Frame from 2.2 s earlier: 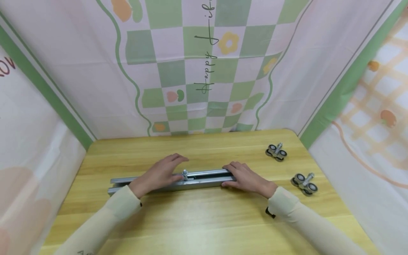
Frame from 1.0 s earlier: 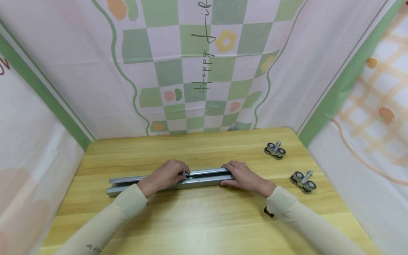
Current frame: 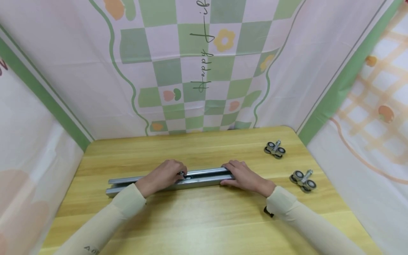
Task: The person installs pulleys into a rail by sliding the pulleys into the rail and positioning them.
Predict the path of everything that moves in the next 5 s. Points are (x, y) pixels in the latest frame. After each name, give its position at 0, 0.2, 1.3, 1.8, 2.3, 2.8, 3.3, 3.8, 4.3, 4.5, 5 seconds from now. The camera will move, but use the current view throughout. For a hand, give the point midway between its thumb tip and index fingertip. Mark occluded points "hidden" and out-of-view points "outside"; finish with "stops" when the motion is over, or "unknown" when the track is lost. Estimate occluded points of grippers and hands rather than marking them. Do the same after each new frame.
four-wheel metal pulley with bolt: (183, 176) (181, 176) (169, 178) (160, 179) (154, 180) (149, 180) (144, 180) (139, 180) (133, 182) (130, 181) (126, 182)
left hand: (193, 177) (192, 177) (178, 178) (169, 180) (163, 181) (158, 181) (154, 181) (149, 182) (142, 182) (141, 183) (136, 183)

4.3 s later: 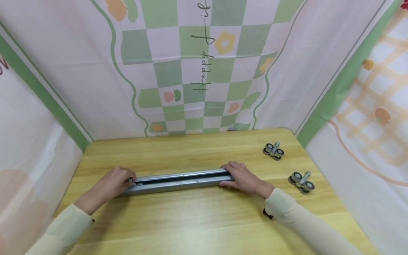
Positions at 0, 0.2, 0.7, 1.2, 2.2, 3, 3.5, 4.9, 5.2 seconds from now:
four-wheel metal pulley with bolt: (132, 182) (130, 182) (125, 182) (122, 183) (117, 183) stops
left hand: (142, 183) (140, 183) (135, 184) (132, 184) (125, 184) (130, 182) (131, 179) (130, 186) (130, 187)
right hand: (228, 176) (228, 176) (228, 176) (228, 176) (228, 176) (228, 175) (236, 170) (301, 158) (307, 163)

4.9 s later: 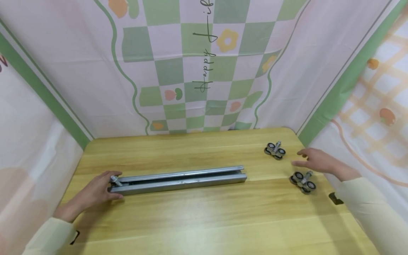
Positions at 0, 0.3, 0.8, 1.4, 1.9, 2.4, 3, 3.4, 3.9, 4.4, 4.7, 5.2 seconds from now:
four-wheel metal pulley with bolt: (303, 182) (303, 182) (303, 182) (303, 182) (303, 181) (303, 182) (303, 183) (303, 184) (300, 186) (298, 187) stops
right hand: (303, 158) (309, 163) (315, 170) (314, 172) (313, 174) (315, 173) (316, 172) (315, 171) (313, 173) (310, 178) (307, 183) (305, 182)

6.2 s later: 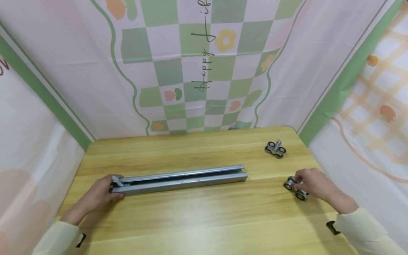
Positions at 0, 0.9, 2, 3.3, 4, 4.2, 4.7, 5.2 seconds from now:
four-wheel metal pulley with bolt: (296, 187) (296, 187) (292, 182) (259, 172) (254, 172) (253, 172) (251, 173) (249, 173)
right hand: (303, 186) (305, 185) (301, 181) (267, 170) (262, 169) (261, 169) (258, 169) (255, 170)

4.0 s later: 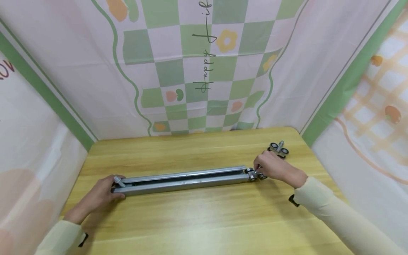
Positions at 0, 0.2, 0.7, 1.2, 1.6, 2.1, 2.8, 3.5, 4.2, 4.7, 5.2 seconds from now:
four-wheel metal pulley with bolt: (256, 174) (255, 173) (253, 174) (250, 174) (248, 173) (244, 172) (239, 172) (230, 173) (223, 174) (217, 175) (211, 176)
right hand: (264, 170) (263, 170) (260, 171) (256, 171) (254, 171) (251, 172) (248, 173) (238, 173) (231, 173) (228, 173) (221, 174)

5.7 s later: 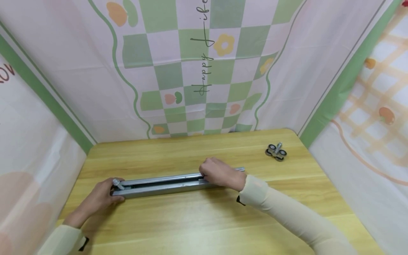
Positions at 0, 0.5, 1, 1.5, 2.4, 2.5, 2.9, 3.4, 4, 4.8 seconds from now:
four-wheel metal pulley with bolt: (204, 178) (198, 178) (191, 179) (184, 180) (178, 181) (177, 181) (176, 181) (177, 180) (180, 179) (180, 179)
right hand: (214, 177) (207, 177) (201, 177) (195, 177) (189, 178) (188, 178) (187, 179) (183, 183) (194, 169) (242, 141)

